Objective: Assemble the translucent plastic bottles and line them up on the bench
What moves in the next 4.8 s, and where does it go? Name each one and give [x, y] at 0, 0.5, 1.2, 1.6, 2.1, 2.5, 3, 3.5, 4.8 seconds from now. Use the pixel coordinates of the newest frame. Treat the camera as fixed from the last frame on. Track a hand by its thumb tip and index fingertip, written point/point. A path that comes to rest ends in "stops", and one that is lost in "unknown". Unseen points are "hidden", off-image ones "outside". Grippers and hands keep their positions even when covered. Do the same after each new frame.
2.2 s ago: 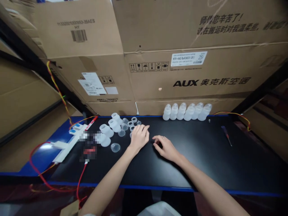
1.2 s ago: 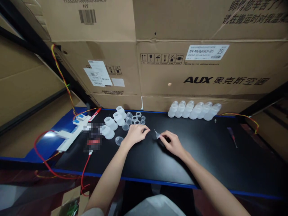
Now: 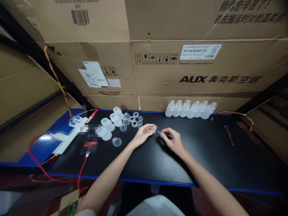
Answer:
translucent bottle body: [104, 134] [104, 134] [104, 134] [104, 134] [104, 134] [103, 133] [106, 135] [143, 130] [157, 136]
translucent screw ring: [154, 128] [160, 138] [161, 136] [158, 131] [159, 131] [157, 134] [157, 134] [162, 129] [163, 133]
clear silicone nipple: [161, 134] [161, 138] [162, 136] [159, 131] [161, 131] [160, 133] [161, 134] [165, 129] [166, 132]
left hand: [155, 130]/[155, 126] [161, 143]/[162, 136] [163, 142]/[162, 132] [158, 136]/[152, 122] [155, 128]/[154, 123] [108, 132]/[88, 128] [111, 132]/[98, 128] [145, 131]/[146, 122] [162, 139]/[162, 129]
right hand: [162, 133]/[161, 133] [159, 137]/[161, 136] [161, 134]/[159, 131] [161, 135]/[160, 130] [161, 133]/[160, 130] [160, 135]/[159, 132] [160, 136]/[159, 133] [164, 131]/[164, 128] [163, 132]/[167, 134]

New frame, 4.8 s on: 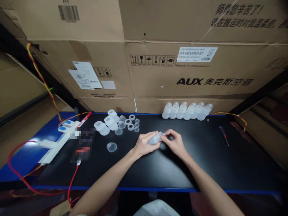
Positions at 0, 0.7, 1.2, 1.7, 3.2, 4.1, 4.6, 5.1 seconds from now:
translucent bottle body: [154, 139] [151, 135] [156, 145] [156, 144] [151, 134] [149, 134] [153, 136] [151, 134]
clear dome cap: [112, 147] [112, 147] [112, 147] [112, 147] [117, 149] [159, 130] [162, 133] [159, 129]
translucent screw ring: [160, 136] [156, 131] [162, 143] [163, 143] [157, 130] [156, 131] [159, 134] [157, 131]
clear silicone nipple: [163, 135] [159, 127] [166, 141] [166, 141] [160, 127] stops
left hand: [160, 143]/[159, 132] [159, 138]/[153, 124] [163, 149]/[160, 131] [163, 151]/[162, 135] [155, 135]/[153, 128] [155, 136]/[153, 129] [156, 138]/[156, 131] [155, 134]/[152, 127]
right hand: [160, 136]/[164, 137] [165, 135]/[166, 136] [161, 141]/[166, 139] [161, 141]/[163, 141] [115, 153]/[114, 147] [160, 132]/[158, 127] [158, 130]/[162, 133] [162, 127]/[160, 136]

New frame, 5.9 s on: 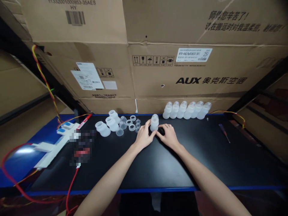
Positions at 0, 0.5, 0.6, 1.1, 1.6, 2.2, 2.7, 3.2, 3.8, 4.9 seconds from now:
translucent bottle body: [154, 125] [158, 120] [158, 119] [159, 113] stops
clear dome cap: [155, 118] [159, 113] [159, 112] [160, 106] stops
translucent screw ring: [155, 121] [159, 117] [159, 115] [160, 108] stops
translucent screw ring: [132, 127] [132, 127] [132, 127] [132, 127] hidden hidden [138, 130] [151, 127] [151, 128] [157, 141]
clear silicone nipple: [155, 118] [159, 113] [159, 111] [160, 105] stops
clear silicone nipple: [137, 130] [137, 130] [137, 130] hidden hidden [155, 132] [157, 133] [159, 131] [158, 133] [157, 141]
left hand: [155, 131]/[151, 119] [150, 134]/[155, 125] [150, 134]/[156, 126] [149, 131]/[152, 129] [139, 128]/[137, 130] [145, 128]/[142, 132] [141, 131]/[140, 132] [152, 130]/[150, 130] [152, 129]/[151, 130] [158, 146]/[157, 132]
right hand: [156, 131]/[158, 128] [157, 133]/[155, 127] [157, 132]/[156, 125] [157, 130]/[158, 124] [157, 132]/[158, 126] [156, 132]/[154, 132] [158, 132]/[154, 128] [160, 131]/[156, 127] [158, 132]/[154, 127] [154, 139]/[155, 131]

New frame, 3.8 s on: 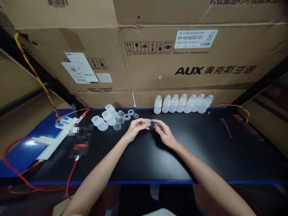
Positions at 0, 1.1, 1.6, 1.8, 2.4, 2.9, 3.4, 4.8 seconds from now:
translucent bottle body: [109, 118] [109, 118] [109, 118] [109, 118] [108, 118] [108, 116] [105, 113] [150, 129]
translucent screw ring: [148, 122] [154, 135] [153, 126] [153, 123] [155, 124] [152, 126] [152, 126] [155, 125]
clear silicone nipple: [156, 127] [156, 135] [153, 126] [151, 121] [155, 123] [152, 124] [152, 124] [157, 124]
left hand: [149, 124]/[148, 125] [155, 140]/[155, 127] [154, 132]/[147, 117] [151, 127]/[144, 117] [117, 111]/[103, 102] [113, 111]/[104, 105] [111, 109]/[102, 102] [156, 134]/[156, 126]
right hand: [155, 127]/[152, 122] [152, 133]/[152, 126] [153, 127]/[151, 123] [153, 127]/[152, 121] [153, 127]/[152, 121] [151, 129]/[151, 123] [151, 129]/[151, 123] [154, 128]/[155, 123]

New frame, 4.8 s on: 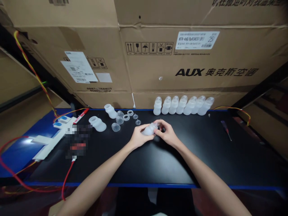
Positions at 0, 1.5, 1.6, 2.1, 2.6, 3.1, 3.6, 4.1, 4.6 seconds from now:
translucent bottle body: [149, 130] [147, 127] [145, 126] [147, 131] [148, 126] [165, 126] [157, 127] [155, 131] [156, 132]
clear dome cap: [120, 120] [120, 120] [120, 120] [120, 120] [120, 120] [119, 119] [142, 121] [146, 127] [148, 129]
translucent screw ring: [154, 127] [152, 124] [150, 123] [154, 129] [156, 124] [168, 119] [153, 125] [149, 129] [150, 130]
clear silicone nipple: [157, 125] [156, 122] [153, 120] [157, 128] [160, 123] [170, 117] [150, 123] [146, 127] [147, 129]
left hand: [155, 135]/[155, 128] [153, 133]/[149, 119] [152, 131]/[147, 117] [152, 135]/[151, 121] [151, 131]/[150, 120] [123, 119]/[121, 117] [139, 124]/[138, 117] [145, 130]/[147, 124] [148, 130]/[150, 126]
right hand: [153, 130]/[154, 124] [152, 130]/[161, 137] [154, 129]/[157, 127] [152, 130]/[153, 127] [155, 123]/[157, 122] [165, 117]/[167, 115] [151, 133]/[155, 117] [150, 139]/[153, 117] [152, 137]/[154, 117]

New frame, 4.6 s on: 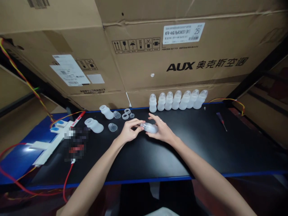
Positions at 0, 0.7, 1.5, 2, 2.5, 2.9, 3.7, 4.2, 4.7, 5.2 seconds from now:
translucent bottle body: [151, 128] [148, 131] [146, 124] [145, 130] [147, 122] [145, 120] [147, 123] [148, 123] [142, 111] [146, 108]
clear dome cap: [143, 126] [140, 129] [146, 119] [140, 116] [146, 117] [145, 114] [145, 118] [149, 117] [141, 104] [145, 101]
translucent screw ring: [146, 127] [143, 130] [146, 122] [142, 120] [146, 119] [145, 117] [146, 120] [149, 120] [142, 106] [146, 104]
clear silicone nipple: [143, 126] [144, 123] [145, 119] [140, 115] [146, 116] [144, 114] [145, 117] [149, 116] [141, 103] [145, 100]
left hand: [144, 127]/[146, 123] [144, 123]/[136, 133] [147, 125]/[145, 121] [143, 121]/[144, 121] [148, 125]/[144, 116] [148, 126]/[144, 118] [148, 128]/[147, 123] [149, 129]/[148, 124] [144, 115]/[141, 113] [146, 114]/[142, 107]
right hand: [148, 133]/[148, 113] [144, 135]/[143, 122] [143, 131]/[147, 125] [148, 130]/[150, 112] [149, 127]/[149, 121] [149, 128]/[149, 121] [151, 131]/[150, 125] [157, 129]/[151, 126] [172, 113]/[169, 112] [160, 124]/[157, 123]

